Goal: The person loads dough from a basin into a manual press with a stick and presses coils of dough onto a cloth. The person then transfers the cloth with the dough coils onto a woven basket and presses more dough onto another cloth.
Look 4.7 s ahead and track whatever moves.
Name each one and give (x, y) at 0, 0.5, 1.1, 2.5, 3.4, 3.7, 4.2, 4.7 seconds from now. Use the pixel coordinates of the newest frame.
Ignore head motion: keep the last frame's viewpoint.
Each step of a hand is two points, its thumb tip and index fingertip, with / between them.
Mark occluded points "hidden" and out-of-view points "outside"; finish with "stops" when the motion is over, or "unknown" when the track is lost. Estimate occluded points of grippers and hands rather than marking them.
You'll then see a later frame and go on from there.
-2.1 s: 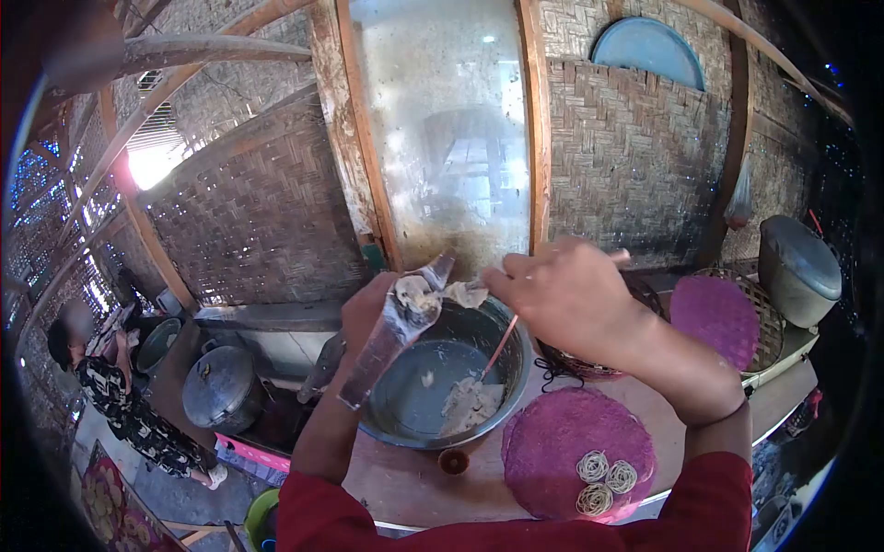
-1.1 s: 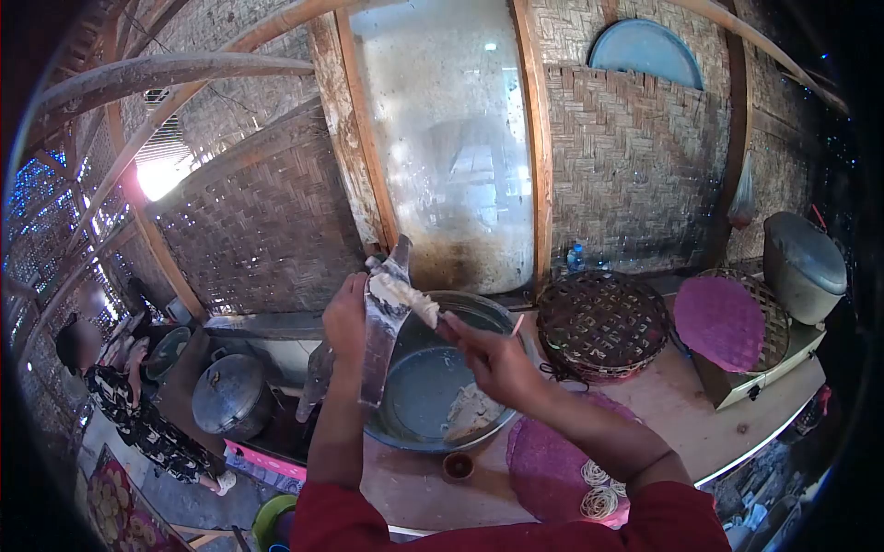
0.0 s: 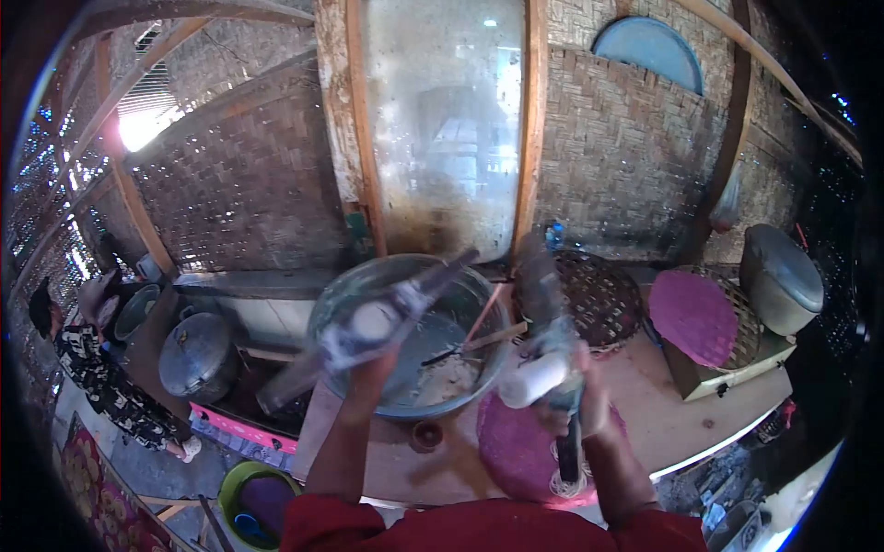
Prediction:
wooden press half with brass cylinder: (370, 327) (512, 423) (673, 377) (640, 390) (622, 377) (604, 370) stops
wooden press half with white plunger: (552, 352) (593, 396) (721, 343) (669, 370) (647, 358) (621, 351) (631, 344) (621, 351)
left hand: (405, 327)/(391, 306) (543, 452)/(556, 423) (687, 397)/(690, 321) (580, 325)/(600, 327) (560, 304)/(581, 308) (526, 311)/(549, 310) (529, 300)/(552, 300) (530, 310)/(548, 313)
right hand: (585, 346)/(535, 381) (578, 446)/(600, 365) (732, 397)/(673, 429) (691, 394)/(682, 411) (666, 372)/(650, 397) (647, 361)/(632, 382) (654, 354)/(647, 378) (644, 365)/(639, 385)

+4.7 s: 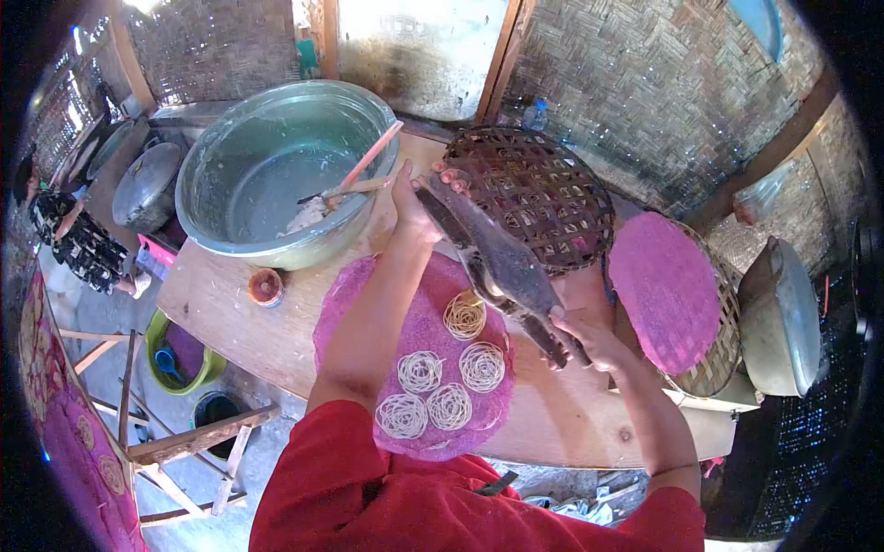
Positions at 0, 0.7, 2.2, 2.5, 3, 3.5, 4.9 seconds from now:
wooden press half with brass cylinder: (492, 284) (471, 332) (334, 531) (418, 532) (595, 403) (579, 416) (525, 423)
wooden press half with white plunger: (512, 268) (502, 324) (322, 478) (398, 478) (649, 424) (627, 425) (556, 432)
round pink mesh cloth: (416, 355) (416, 355) (482, 368) (493, 367) stops
left hand: (412, 159)/(434, 170) (286, 148)/(345, 201) (91, 450)/(169, 517) (152, 399)/(253, 494) (551, 251)/(581, 281) (540, 277)/(557, 302) (460, 284)/(476, 313)
right hand: (556, 313)/(542, 339) (594, 365)/(559, 375) (590, 358)/(591, 360) (597, 356)/(605, 343) (659, 425)/(618, 450) (637, 435)/(605, 469) (588, 433)/(568, 473)

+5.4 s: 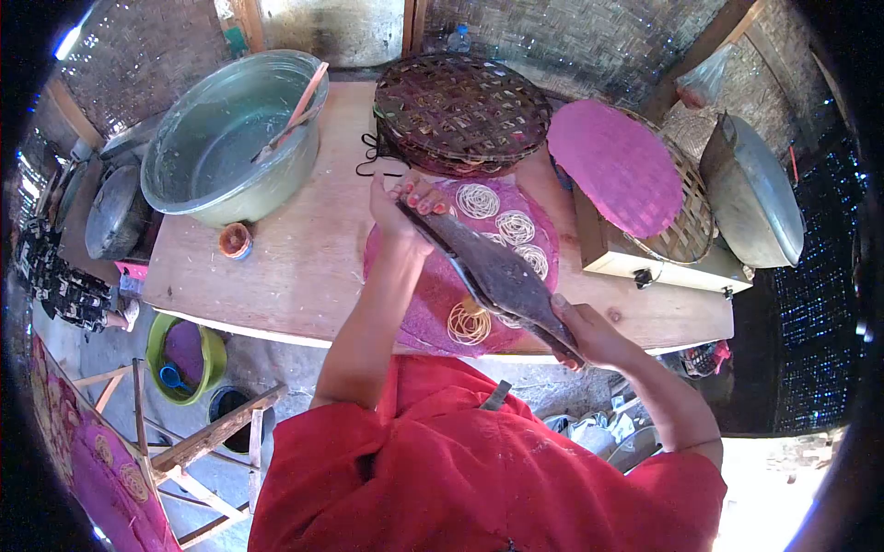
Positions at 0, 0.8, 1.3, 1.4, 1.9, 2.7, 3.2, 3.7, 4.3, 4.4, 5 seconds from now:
wooden press half with brass cylinder: (483, 295) (449, 301) (420, 339) (454, 361) (179, 79) (132, 85) (153, 83) (154, 89) (175, 88) (177, 82) (192, 71)
wooden press half with white plunger: (503, 280) (473, 283) (430, 324) (422, 345) hidden (140, 111) stops
flat wooden dough stick: (286, 134) (286, 134) (286, 134) (286, 134) (274, 133) (257, 132) (269, 92) (232, 168) (208, 4) (210, 7) (176, 20)
left hand: (381, 169)/(401, 192) (318, 189)/(348, 209) (441, 362)/(435, 350) (450, 376)/(446, 371) (189, 107)/(194, 95) (145, 77)/(142, 72) (166, 81)/(157, 67) (167, 85)/(160, 72) (186, 90)/(179, 75) (187, 84)/(181, 71) (207, 66)/(202, 62)
right hand: (558, 298)/(554, 347) (528, 282)/(527, 337) (482, 258)/(499, 260) (465, 236)/(455, 244) unknown

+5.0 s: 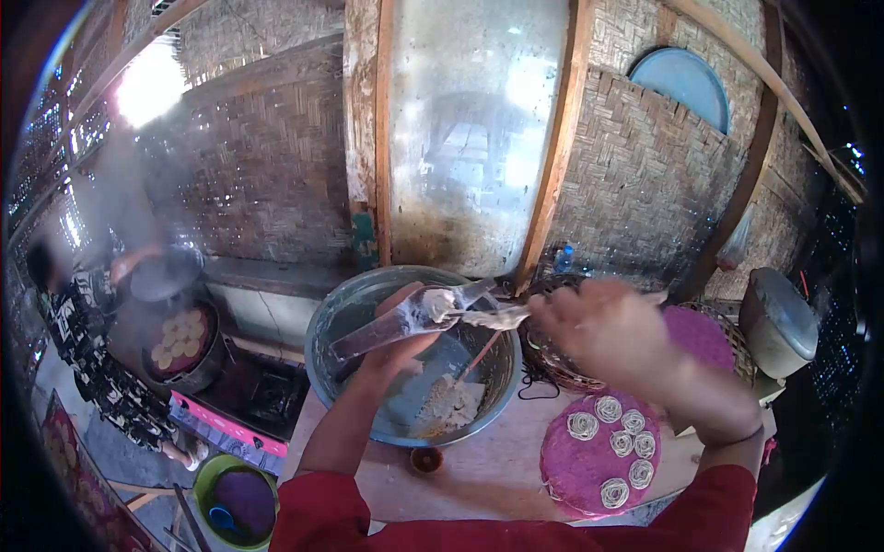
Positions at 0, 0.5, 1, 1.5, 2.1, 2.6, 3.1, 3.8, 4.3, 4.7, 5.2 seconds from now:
wooden press half with brass cylinder: (428, 312) (426, 305) (417, 292) (351, 266) (385, 292) (541, 453) (627, 474) (654, 464) (617, 462) (628, 464) (623, 469)
wooden press half with white plunger: (412, 366) (412, 366) (412, 366) (412, 366) (492, 426) (670, 427) (676, 445) (691, 435) (636, 444) (644, 449) (637, 453)
flat wooden dough stick: (532, 313) (532, 314) (498, 307) (486, 370) (509, 362) stops
left hand: (454, 317)/(440, 306) (446, 306)/(436, 293) (436, 294)/(424, 283) (374, 276)/(361, 249) (392, 311)/(401, 301) (572, 466)/(580, 441) (655, 500)/(654, 457) (631, 381)/(654, 369) (545, 401)/(576, 403) (551, 406)/(581, 407) (545, 416)/(573, 420)
right hand: (567, 330)/(552, 304) (560, 342)/(556, 327) (534, 355)/(516, 316) (498, 381)/(491, 371) (542, 391)/(469, 399) (636, 485)/(675, 395) (674, 487)/(677, 424) (715, 447)/(669, 485) (667, 458)/(650, 476) (679, 462)/(665, 480) (669, 468)/(660, 482)

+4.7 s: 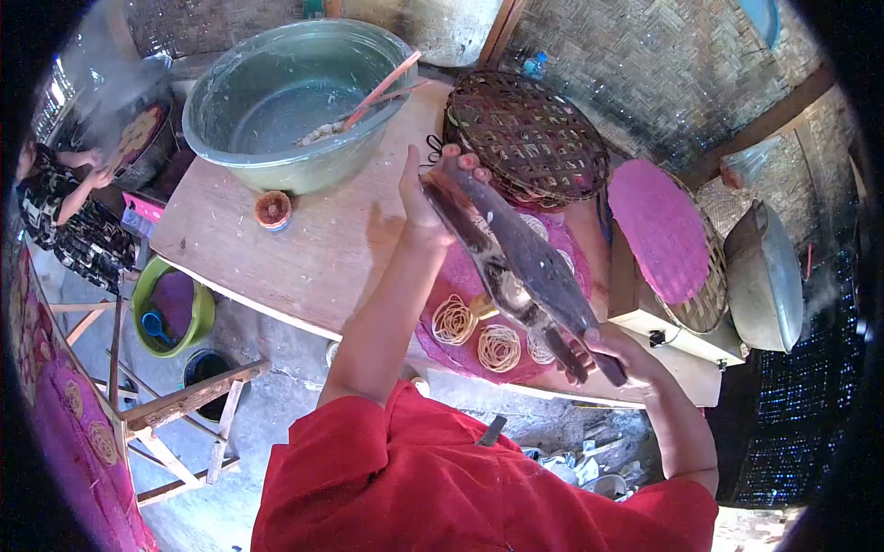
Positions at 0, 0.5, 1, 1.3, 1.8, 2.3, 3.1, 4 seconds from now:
wooden press half with brass cylinder: (503, 284) (499, 296) (521, 277) (523, 271) (523, 272) (509, 271) (461, 242) (450, 238)
wooden press half with white plunger: (536, 269) (527, 278) (552, 257) (552, 254) (550, 255) (527, 253) (479, 223) (466, 220)
left hand: (406, 145)/(445, 154) (404, 166)/(438, 179) (439, 127)/(477, 151) (447, 133)/(477, 152) (440, 130)/(472, 149) (421, 145)/(452, 162) (354, 129)/(371, 146) (349, 159)/(362, 173)
right hand: (591, 331)/(564, 356) (574, 336)/(557, 357) (608, 300)/(570, 331) (601, 293)/(575, 329) (605, 292)/(580, 327) (577, 288)/(564, 322) (538, 247)/(536, 282) (519, 239)/(526, 263)

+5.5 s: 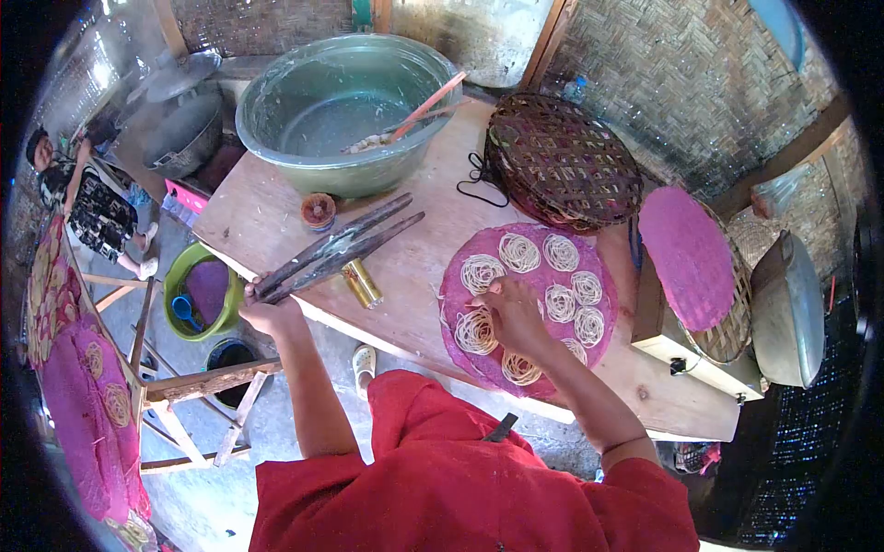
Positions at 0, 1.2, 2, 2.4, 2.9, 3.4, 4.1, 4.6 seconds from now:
round pink mesh cloth: (528, 308) (528, 308) (528, 308) (528, 308) (529, 307) (531, 313) (613, 197) (576, 151)
left hand: (243, 296)/(250, 286) (429, 295)/(432, 288) (437, 320)/(438, 317) (436, 319)/(437, 314) (443, 294)/(441, 291) (441, 288)/(434, 277) (530, 88)/(533, 89) (516, 112)/(513, 113)
right hand: (492, 312)/(479, 304) (599, 320)/(602, 309) (628, 372)/(627, 365) (627, 371)/(628, 363) (618, 340)/(618, 337) (631, 338)/(630, 337) (729, 182)/(727, 181) (650, 142)/(651, 142)

